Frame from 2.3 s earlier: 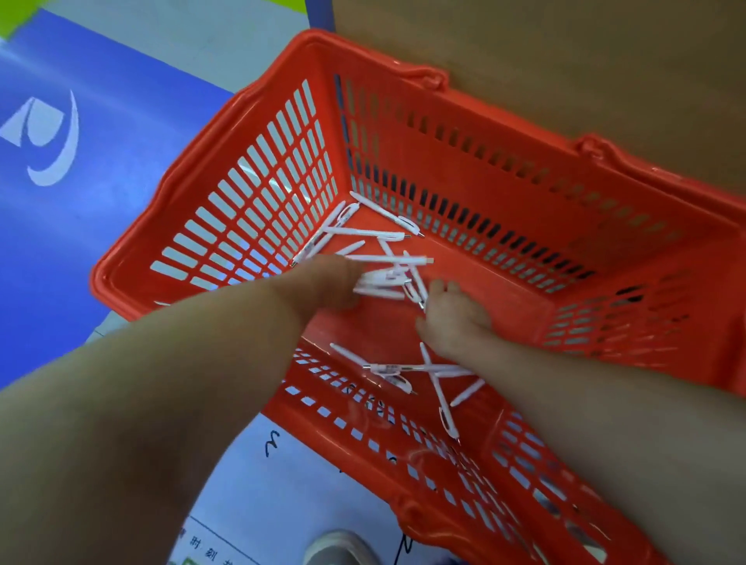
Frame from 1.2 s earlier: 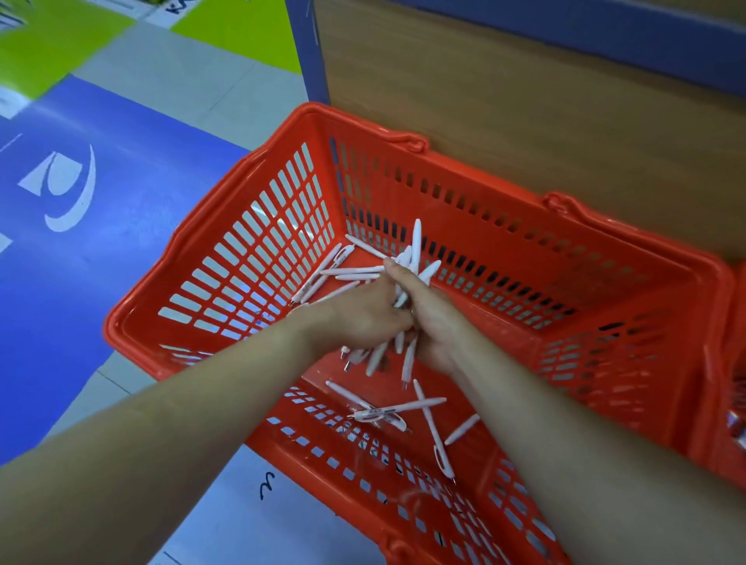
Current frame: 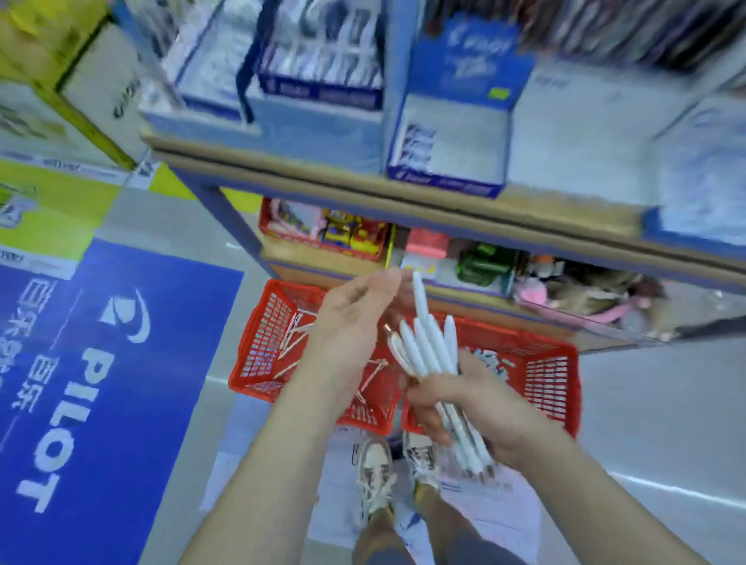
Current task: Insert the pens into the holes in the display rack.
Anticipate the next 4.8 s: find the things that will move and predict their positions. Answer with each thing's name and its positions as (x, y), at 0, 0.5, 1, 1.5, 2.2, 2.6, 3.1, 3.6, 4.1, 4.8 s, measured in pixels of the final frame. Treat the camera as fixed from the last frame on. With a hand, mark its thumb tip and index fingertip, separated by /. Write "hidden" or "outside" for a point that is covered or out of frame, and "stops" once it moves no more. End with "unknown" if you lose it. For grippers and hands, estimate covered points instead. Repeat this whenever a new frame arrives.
bunch of white pens: (438, 373) outside outside outside outside outside outside outside outside outside
white pen: hidden (732, 266) outside outside outside outside outside hidden hidden hidden
left hand: (395, 276)/(415, 279) (692, 221)/(713, 237) outside outside outside outside outside outside outside outside
right hand: (405, 399)/(409, 398) outside outside outside outside outside outside outside outside outside

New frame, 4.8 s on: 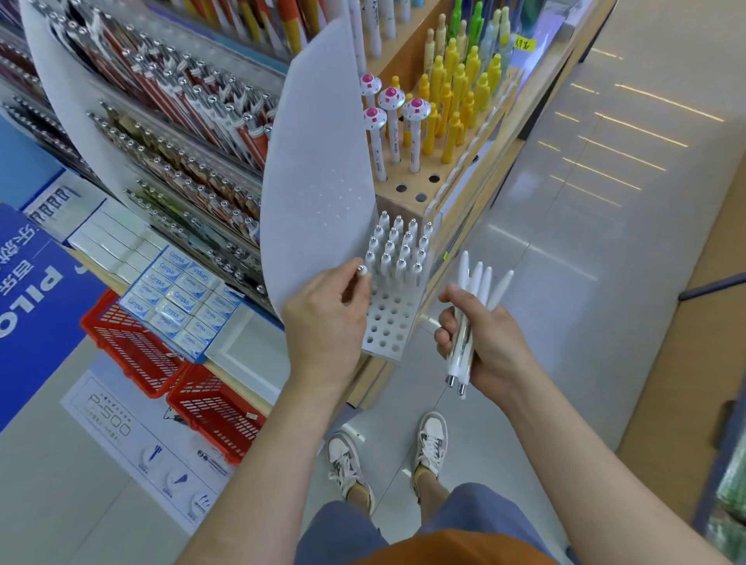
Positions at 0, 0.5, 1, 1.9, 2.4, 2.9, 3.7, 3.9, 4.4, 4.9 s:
bunch of white pens: (470, 320) (467, 320) (464, 315) (474, 316) (484, 326) (477, 326) (468, 317) (466, 320) (472, 322) (487, 309)
white pen: hidden hidden (452, 296) (384, 295) (372, 292) (377, 280) (381, 282) (381, 282) (381, 282) hidden
white pen: hidden hidden hidden hidden hidden hidden (453, 312) (448, 311) (423, 313) (370, 284)
left hand: (367, 274)/(364, 265) (368, 276)/(367, 267) (373, 270)/(357, 253) (335, 282)/(345, 265) (359, 288)/(361, 278) (373, 283)/(374, 278) (451, 338)/(438, 345) (447, 342)/(432, 345) (403, 335)/(409, 338) (368, 270)/(362, 248)
right hand: (445, 287)/(440, 302) (441, 286)/(435, 298) (444, 277)/(434, 282) (435, 287)/(440, 297) (460, 287)/(450, 294) (449, 293)/(438, 295) (441, 278)/(421, 274) (453, 269)/(412, 270) (447, 274)/(426, 292) (469, 254)/(442, 269)

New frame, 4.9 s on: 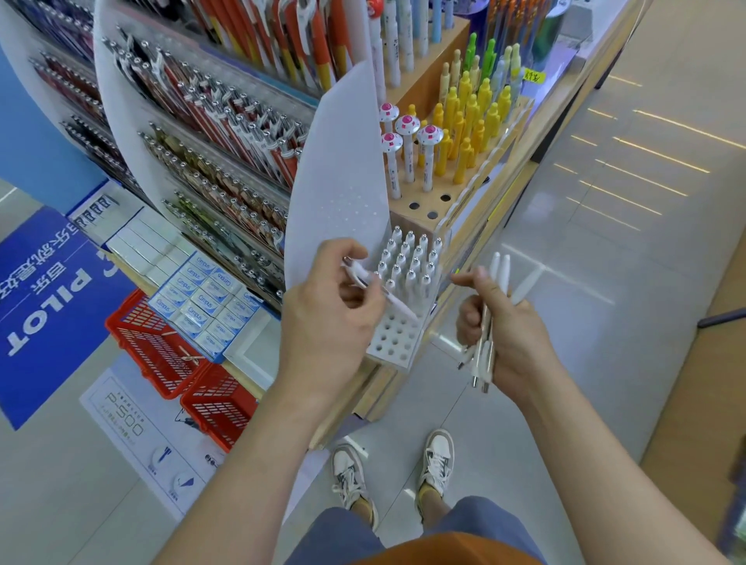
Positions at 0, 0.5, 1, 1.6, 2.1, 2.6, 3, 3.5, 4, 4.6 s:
bunch of white pens: (491, 320) (480, 335) (470, 336) (460, 332) (469, 341) (469, 313) (487, 329) (474, 338) (467, 343) (454, 349)
white pen: (381, 291) (390, 294) (399, 292) hidden hidden hidden hidden hidden hidden hidden
white pen: hidden hidden hidden (454, 318) (403, 285) (421, 345) (394, 293) (405, 293) (416, 294) (411, 288)
left hand: (380, 279)/(375, 258) (396, 297)/(394, 290) (409, 293)/(398, 287) (418, 284)/(419, 280) (388, 243)/(391, 247) (441, 321)/(434, 290) (400, 279)/(397, 282) (416, 297)/(406, 296) (424, 297)/(419, 277) (414, 285)/(411, 287)
right hand: (475, 269)/(449, 281) (462, 288)/(442, 302) (457, 290)/(436, 305) (435, 315)/(426, 313) (433, 313)/(410, 327) (425, 299)/(416, 285) (458, 297)/(451, 301) (445, 310)/(433, 310) (439, 314)/(434, 299) (434, 313)/(423, 305)

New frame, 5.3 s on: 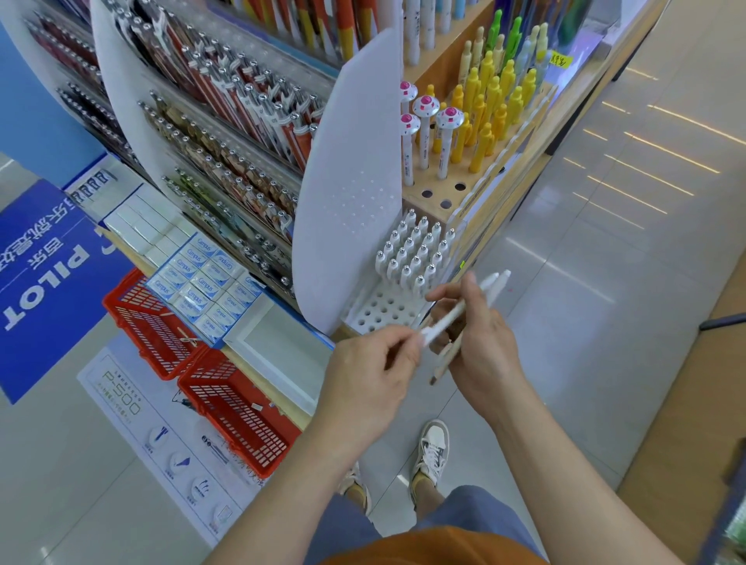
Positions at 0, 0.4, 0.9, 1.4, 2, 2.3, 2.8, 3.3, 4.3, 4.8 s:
white pen: (458, 310) (357, 305) (390, 310) (414, 291) hidden hidden hidden hidden hidden hidden
white pen: (470, 330) (487, 332) (472, 332) (458, 326) (449, 304) (400, 302) (372, 305) (379, 295) hidden hidden
left hand: (425, 336)/(430, 334) (344, 304)/(345, 302) (393, 310)/(387, 309) (412, 293)/(419, 284) (438, 324)/(435, 309) (374, 307)/(376, 299) (377, 301)/(364, 312) (388, 299)/(371, 307) (377, 299)/(386, 284) (175, 431)/(191, 415)
right hand: (463, 274)/(430, 303) (486, 278)/(455, 302) (459, 307)/(449, 304) (456, 300)/(428, 297) (459, 291)/(450, 282) (452, 287)/(439, 289) (441, 299)/(437, 288) (437, 298)/(437, 283) (442, 302)/(437, 306) (275, 356)/(267, 376)

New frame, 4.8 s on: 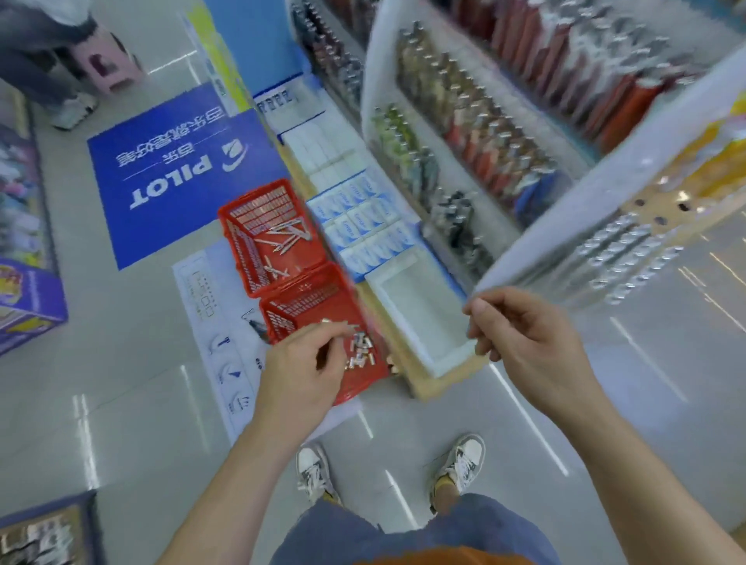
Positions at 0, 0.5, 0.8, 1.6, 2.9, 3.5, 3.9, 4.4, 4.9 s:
bunch of white pens: (283, 233) (283, 233) (283, 233) (283, 233) (281, 235) (219, 197) (173, 173) (141, 152) (143, 290)
white pen: hidden hidden hidden hidden hidden hidden hidden (123, 131) (129, 258)
left hand: (338, 339)/(356, 330) (69, 382)/(86, 370) (57, 324)/(75, 316) (256, 239)/(262, 228) (276, 230)/(270, 231) (219, 197)/(214, 199) (172, 170)/(169, 176) (138, 131)/(129, 143) (140, 265)/(158, 277)
right hand: (473, 306)/(465, 320) (187, 347)/(172, 347) (168, 301)/(161, 296) (276, 248)/(289, 231) (278, 235)/(273, 237) (215, 192)/(202, 196) (162, 166)/(167, 171) (137, 160)/(123, 163) (123, 293)/(121, 288)

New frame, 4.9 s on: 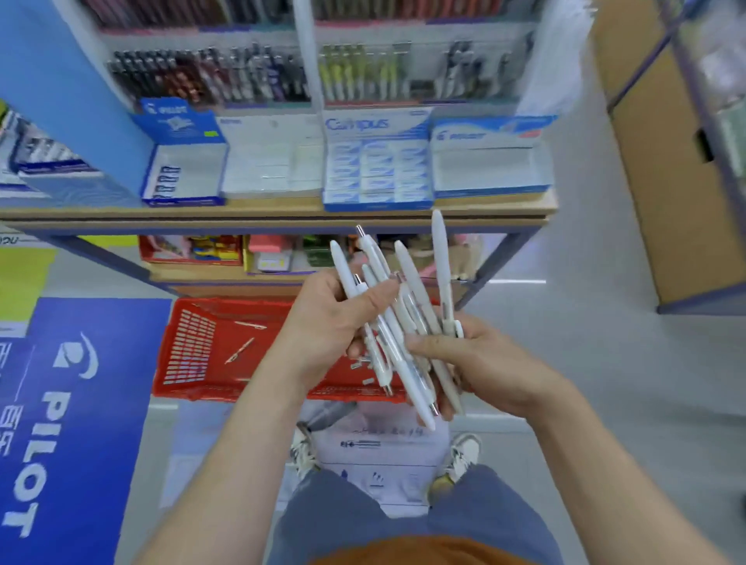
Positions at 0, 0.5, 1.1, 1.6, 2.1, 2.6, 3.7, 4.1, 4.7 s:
bunch of white pens: (402, 320) (675, 238) (699, 1) outside outside outside outside outside outside
white pen: (359, 315) (565, 212) outside outside outside outside hidden hidden hidden
left hand: (398, 284)/(397, 299) (604, 182)/(588, 187) outside outside outside outside (557, 48)/(552, 31) outside outside
right hand: (399, 339)/(390, 340) (634, 256)/(612, 240) (652, 54)/(672, 55) outside outside outside (607, 0)/(601, 7) outside outside

